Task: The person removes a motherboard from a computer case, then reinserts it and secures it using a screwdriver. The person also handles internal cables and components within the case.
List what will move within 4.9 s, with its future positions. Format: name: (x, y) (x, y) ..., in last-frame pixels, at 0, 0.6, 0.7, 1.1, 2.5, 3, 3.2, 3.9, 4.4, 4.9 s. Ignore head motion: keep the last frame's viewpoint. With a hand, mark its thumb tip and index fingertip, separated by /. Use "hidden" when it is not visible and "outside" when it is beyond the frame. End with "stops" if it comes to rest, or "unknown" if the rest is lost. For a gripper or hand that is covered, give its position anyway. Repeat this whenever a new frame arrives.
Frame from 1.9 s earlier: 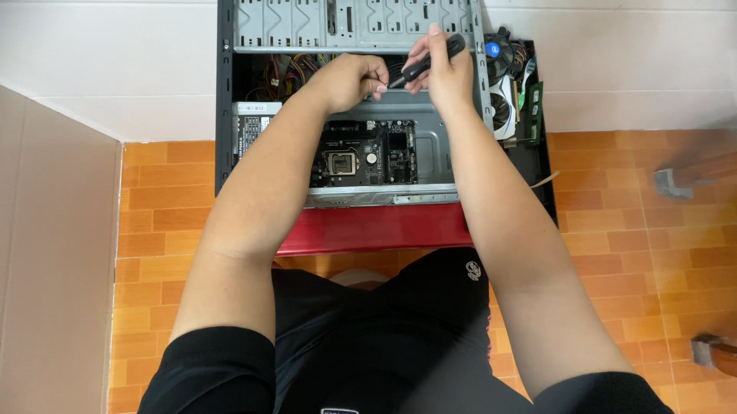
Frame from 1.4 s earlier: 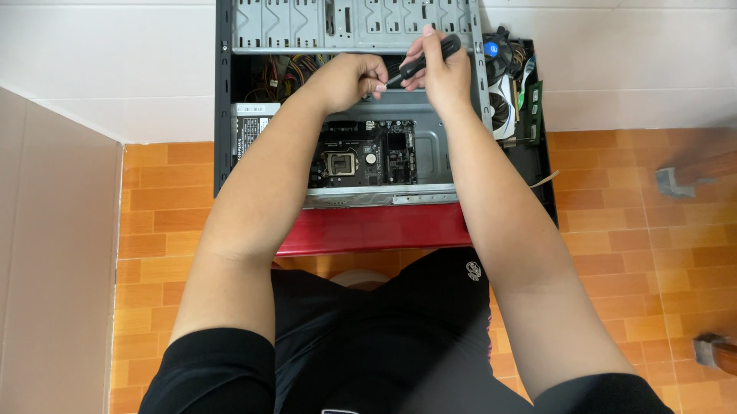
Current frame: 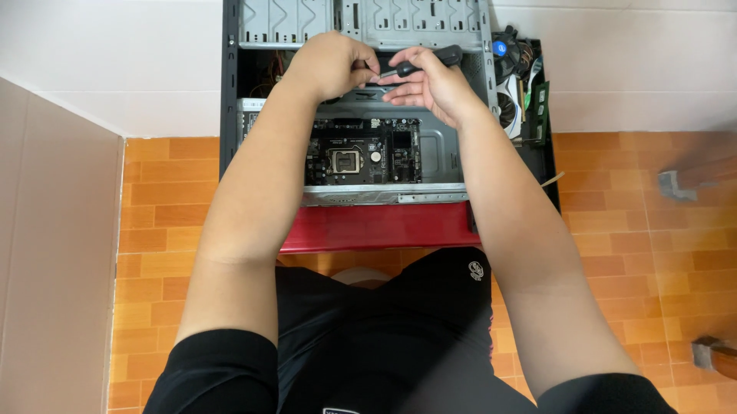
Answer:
black-handled screwdriver: (421, 63) (419, 69) (409, 76) (363, 85) (313, 88) (309, 92) (309, 96) (320, 85) stops
left hand: (368, 74)/(376, 75) (343, 11)/(324, 24) unknown
right hand: (412, 57)/(391, 64) (407, 60)/(392, 72) (394, 66)/(382, 81) (347, 91)/(338, 101) (299, 111)/(313, 113) (295, 111)/(311, 110) (296, 110)/(301, 94) (298, 107)/(304, 100) (301, 112)/(303, 94) (304, 112)/(309, 94)

